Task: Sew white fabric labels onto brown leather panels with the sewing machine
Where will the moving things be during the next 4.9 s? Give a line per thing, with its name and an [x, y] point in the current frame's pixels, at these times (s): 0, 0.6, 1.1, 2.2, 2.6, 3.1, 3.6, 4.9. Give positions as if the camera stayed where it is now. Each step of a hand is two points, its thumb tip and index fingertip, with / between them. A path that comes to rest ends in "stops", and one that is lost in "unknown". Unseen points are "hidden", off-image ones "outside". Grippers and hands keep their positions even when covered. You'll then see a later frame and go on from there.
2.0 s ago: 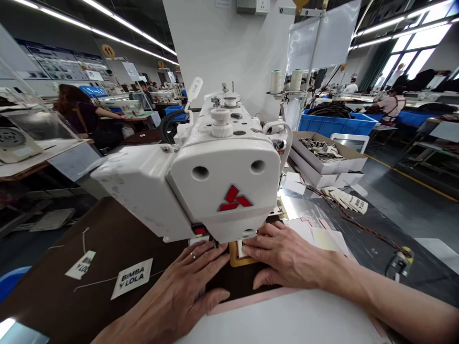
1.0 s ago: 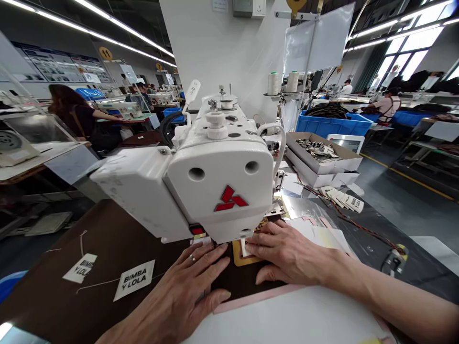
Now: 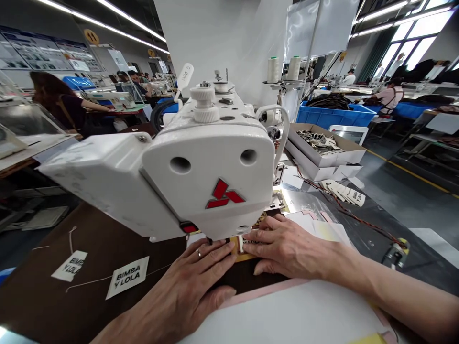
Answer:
white template with pink and yellow tape: [285, 310] [283, 309] [277, 307] [264, 297] [241, 331] [236, 329] [248, 319] [252, 318]
brown leather panel: [242, 274] [242, 275] [238, 272] [232, 259] [225, 284] [227, 285] [239, 278] [244, 275]
white BIMBA Y LOLA label: [244, 244] [244, 243] [244, 242] [248, 229] [228, 246] stops
left hand: [226, 286]/[236, 256] [225, 286]/[235, 258] [216, 284]/[227, 259] [195, 286]/[208, 262] [181, 334]/[194, 297] [209, 280]/[220, 256] [228, 275]/[240, 249] [225, 277]/[240, 249]
right hand: [255, 278]/[243, 255] [253, 277]/[246, 255] [252, 270]/[242, 248] [262, 257]/[254, 239] [266, 285]/[254, 256] [246, 299]/[237, 264] [251, 295]/[239, 265] [267, 298]/[255, 264]

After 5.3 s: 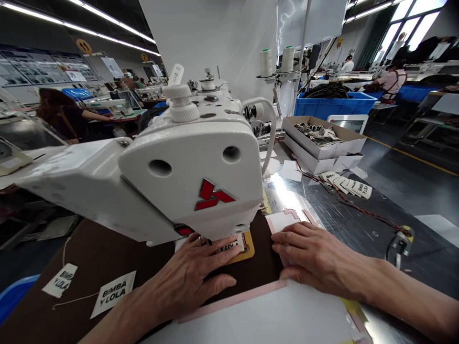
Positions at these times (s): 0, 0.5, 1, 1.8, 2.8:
white template with pink and yellow tape: [255, 313] [253, 315] [249, 299] [251, 298] [267, 311]
brown leather panel: [247, 271] [249, 272] [247, 257] [240, 258] [250, 265]
white BIMBA Y LOLA label: [229, 246] [230, 246] [231, 236] stops
left hand: [229, 275]/[240, 249] [228, 272]/[242, 250] [228, 259]/[238, 236] [198, 288]/[208, 256] [216, 272]/[223, 264]
right hand: [282, 273]/[273, 254] [281, 273]/[274, 253] [285, 264]/[275, 243] [291, 257]/[282, 248] [283, 259]/[281, 257]

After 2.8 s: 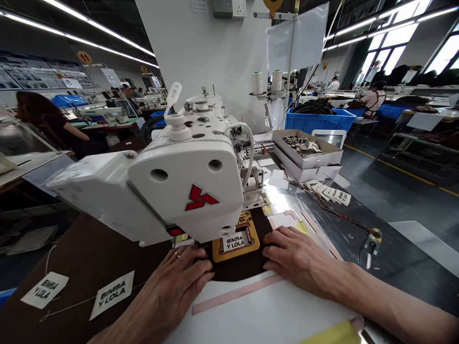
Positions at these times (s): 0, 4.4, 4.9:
white template with pink and yellow tape: [251, 312] [244, 302] [239, 298]
brown leather panel: [237, 269] [89, 273] [89, 273]
right hand: [267, 262]/[266, 261] [259, 305]/[254, 284] [252, 337]/[244, 270]

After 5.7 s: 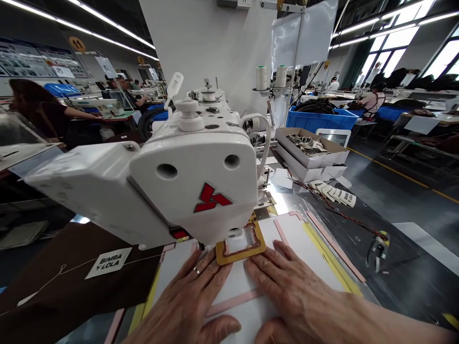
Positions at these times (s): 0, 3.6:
white template with pink and yellow tape: [245, 306] [180, 274]
right hand: outside/[245, 265] [281, 265]/[280, 270]

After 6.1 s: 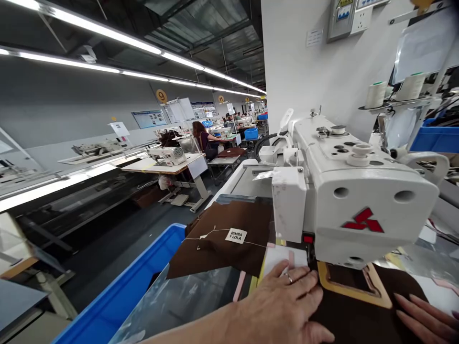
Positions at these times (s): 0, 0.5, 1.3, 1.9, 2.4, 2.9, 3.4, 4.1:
white template with pink and yellow tape: [283, 260] [283, 260] outside outside outside outside outside outside
brown leather panel: [359, 315] [351, 321] [344, 308] [339, 302] [333, 297] [340, 304] [346, 309] [343, 307]
left hand: outside/[322, 290] [320, 326]/[316, 293] [309, 341]/[314, 298] outside/[311, 304] unknown

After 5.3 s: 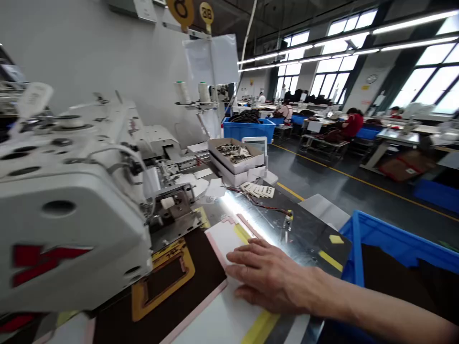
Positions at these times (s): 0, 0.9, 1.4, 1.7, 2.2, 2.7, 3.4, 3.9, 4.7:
white template with pink and yellow tape: [219, 320] outside [214, 336] [214, 336] [214, 336] [214, 336] [214, 336] [214, 336] [209, 343]
brown leather panel: [176, 301] [180, 309] [180, 309] [180, 309] [180, 309] [180, 309] [180, 309] [180, 309] [174, 320]
white BIMBA Y LOLA label: hidden [271, 194] [272, 189] [262, 195] [169, 328] [175, 270] [170, 280] [173, 278] [162, 288]
right hand: [244, 284]/[228, 274] [270, 192]/[276, 193] [272, 187]/[277, 188] [262, 191]/[266, 194] [174, 324]/[186, 316] [189, 258]/[198, 265] [187, 273]/[191, 281] [190, 286]/[186, 283] [171, 294]/[168, 295]

